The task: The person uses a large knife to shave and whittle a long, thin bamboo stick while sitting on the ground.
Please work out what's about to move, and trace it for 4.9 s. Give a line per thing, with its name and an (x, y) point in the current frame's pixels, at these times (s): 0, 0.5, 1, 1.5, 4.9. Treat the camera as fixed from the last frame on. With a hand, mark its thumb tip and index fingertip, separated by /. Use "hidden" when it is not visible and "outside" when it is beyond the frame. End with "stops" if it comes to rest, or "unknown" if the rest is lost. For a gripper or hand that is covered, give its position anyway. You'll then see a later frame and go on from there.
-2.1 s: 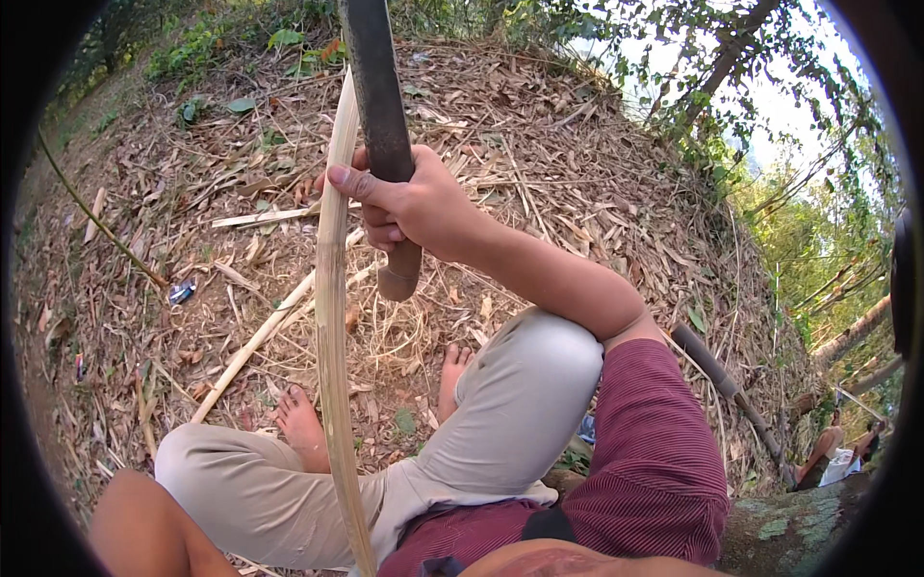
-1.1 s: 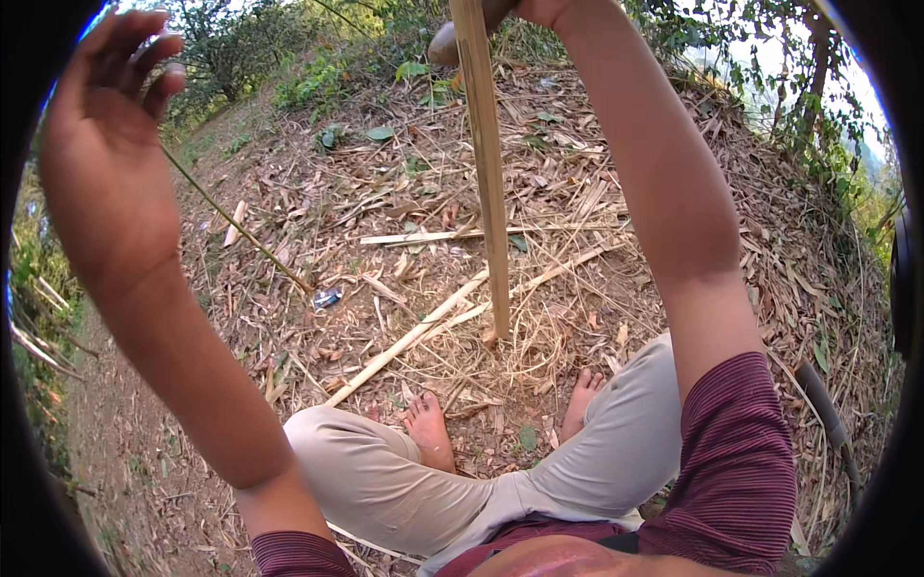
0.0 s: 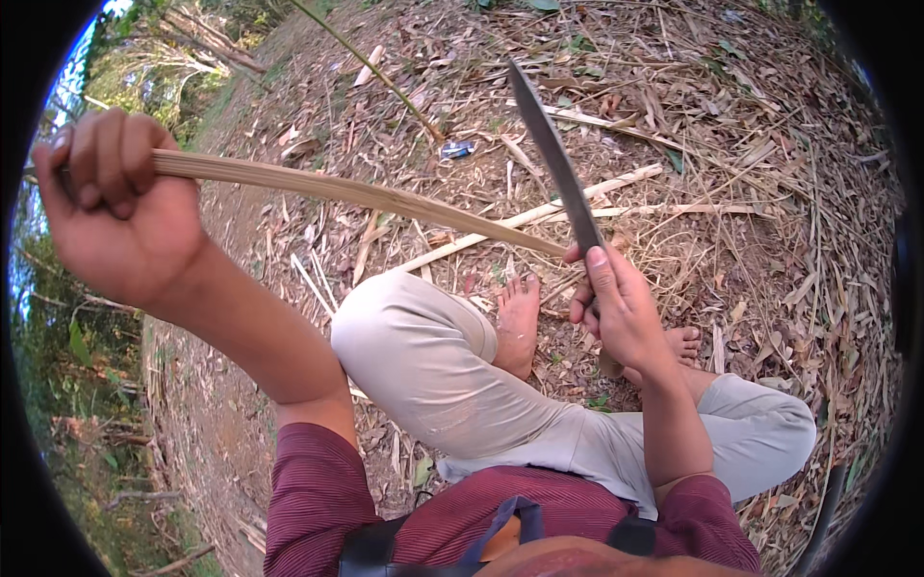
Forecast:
large knife with wooden handle: (577, 213) (552, 226) (504, 323) (550, 264) (597, 257)
long thin bamboo stick: (325, 185) (478, 249) (506, 302) (514, 301) hidden
right hand: (597, 244)/(570, 255) (579, 284)/(576, 272) (543, 368)/(562, 341) (571, 318)/(587, 303) (600, 266)/(593, 274)

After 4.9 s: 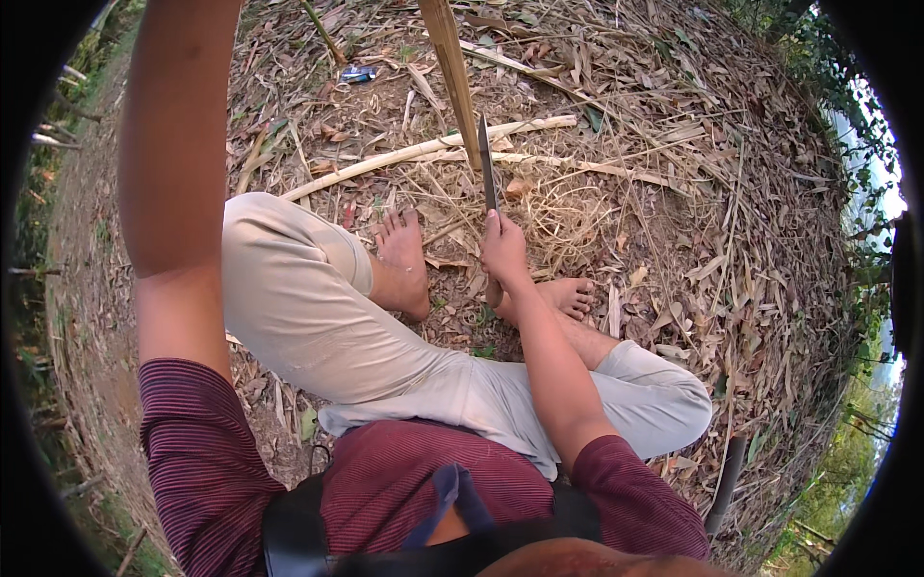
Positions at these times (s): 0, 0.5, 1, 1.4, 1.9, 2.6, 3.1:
large knife with wooden handle: (491, 202) (488, 208) (478, 191) (479, 187) (472, 100) (482, 115) (466, 118)
right hand: (494, 212)/(484, 219) (484, 214)/(485, 216) (483, 203)/(480, 221) (475, 202)/(474, 214) (472, 179)/(464, 146) (480, 160)/(459, 164) (475, 183)/(458, 184)

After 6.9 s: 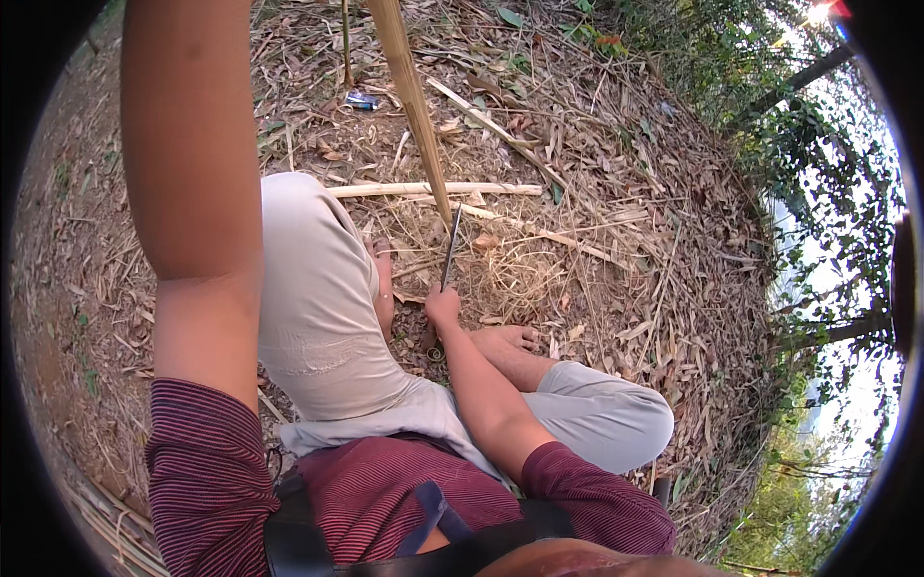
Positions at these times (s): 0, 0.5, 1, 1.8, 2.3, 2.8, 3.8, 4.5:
large knife with wooden handle: (445, 277) (433, 281) (433, 281) (440, 265) (447, 265) (515, 174) (585, 123) (566, 172)
long thin bamboo stick: hidden outside outside outside outside outside (517, 169) (494, 231)
right hand: (434, 283)/(433, 294) (469, 252)/(486, 254) (584, 324)/(596, 315) (419, 270)/(441, 274) (430, 263)/(427, 266) (503, 175)/(501, 158) (562, 172)/(603, 158) (530, 202)/(580, 165)

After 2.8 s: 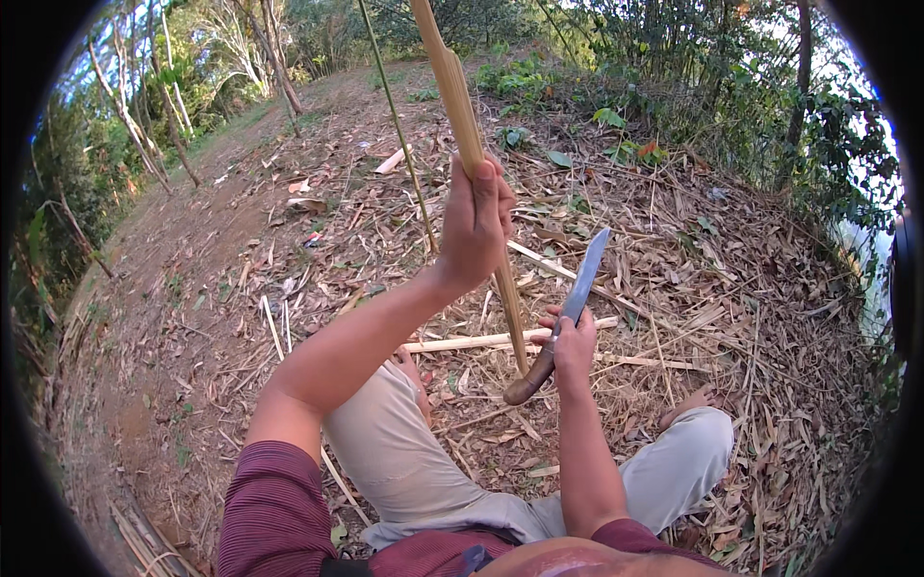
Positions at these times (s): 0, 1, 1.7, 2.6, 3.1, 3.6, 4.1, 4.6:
large knife with wooden handle: (570, 314) (565, 267) (576, 304) (676, 252) (592, 263) (570, 315) (690, 224) (582, 268)
long thin bamboo stick: (474, 159) (539, 311) (536, 359) (565, 358) (559, 345) (556, 339) (544, 346) (545, 323)
left hand: (480, 162)/(498, 163) (537, 289)/(549, 319) (553, 287)/(569, 308) (535, 315)/(568, 369) (565, 343)/(571, 360) (564, 332)/(554, 351) (544, 340)/(539, 360) (542, 323)/(541, 352)
right hand: (566, 317)/(563, 303) (572, 305)/(611, 283) (563, 334)/(608, 294) (637, 249)/(631, 265) (597, 292)/(620, 303) (566, 338)/(604, 306) (673, 209)/(684, 255) (591, 288)/(620, 298)

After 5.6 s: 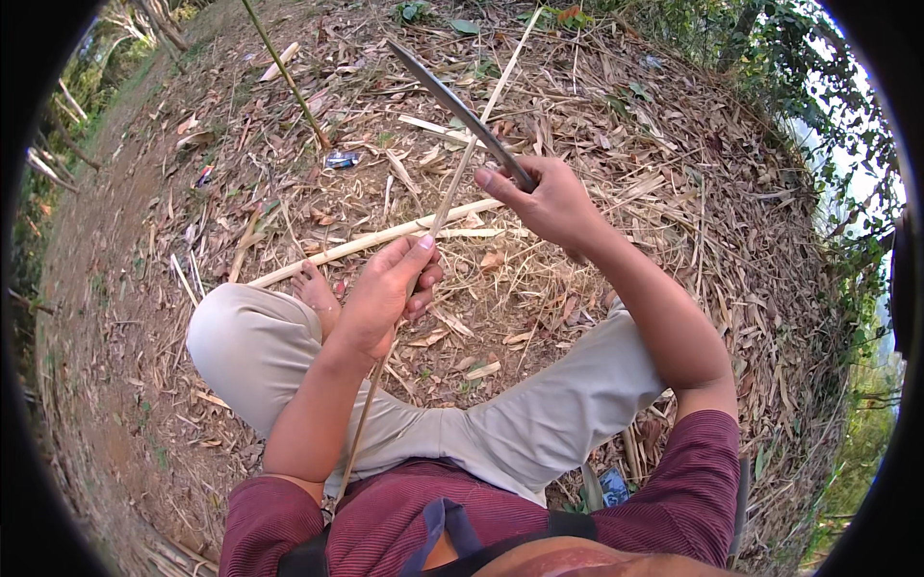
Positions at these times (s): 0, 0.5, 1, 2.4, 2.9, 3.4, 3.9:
large knife with wooden handle: (494, 149) (503, 136) (500, 109) (465, 149) (489, 101) (529, 105) (510, 173)
long thin bamboo stick: (432, 238) (420, 259) (435, 243) (407, 230) (424, 241) (348, 180) (336, 81)
left hand: (427, 236)/(439, 260) (407, 238)/(436, 271) (412, 248)/(435, 285) (390, 221)/(409, 264) (410, 236)/(422, 284) (333, 178)/(358, 213) (329, 52)/(343, 65)
right hand: (481, 172)/(506, 202) (463, 162)/(451, 171) (497, 142)/(486, 165) (476, 173)/(526, 142) (499, 131)/(535, 149) (538, 117)/(554, 175) (478, 181)/(488, 195)

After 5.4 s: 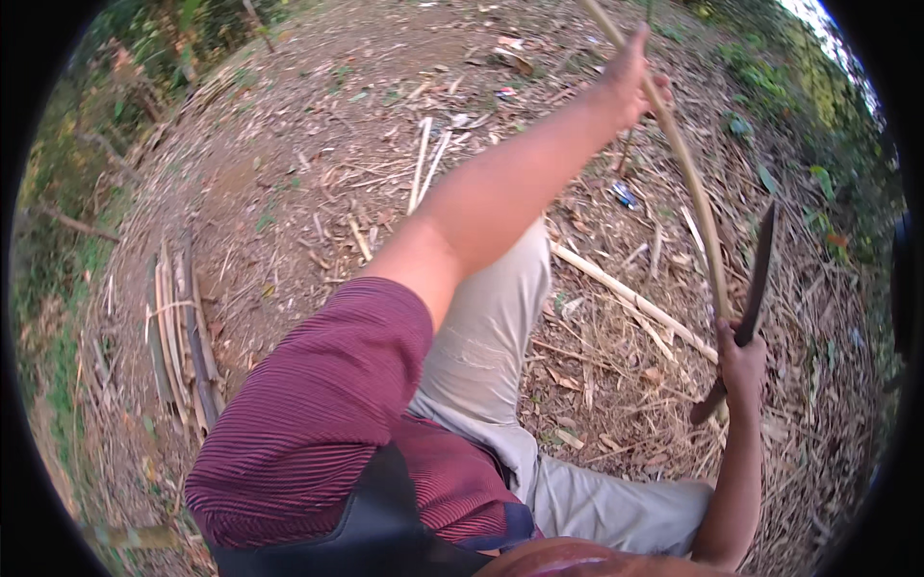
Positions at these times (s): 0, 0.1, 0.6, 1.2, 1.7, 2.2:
large knife with wooden handle: (752, 310) (738, 325) (701, 359) (693, 371) (702, 375) (704, 352)
long thin bamboo stick: (679, 151) (682, 169) (670, 168) (660, 150) (733, 130) (726, 151)
left hand: (641, 26)/(650, 61) (624, 27)/(656, 48) (667, 31)/(677, 83) outside/(652, 2) unknown
right hand: (721, 324)/(722, 330) (714, 326)/(714, 336) (690, 354)/(692, 354) (692, 376)/(687, 367) (698, 377)/(694, 381) (698, 357)/(702, 346)

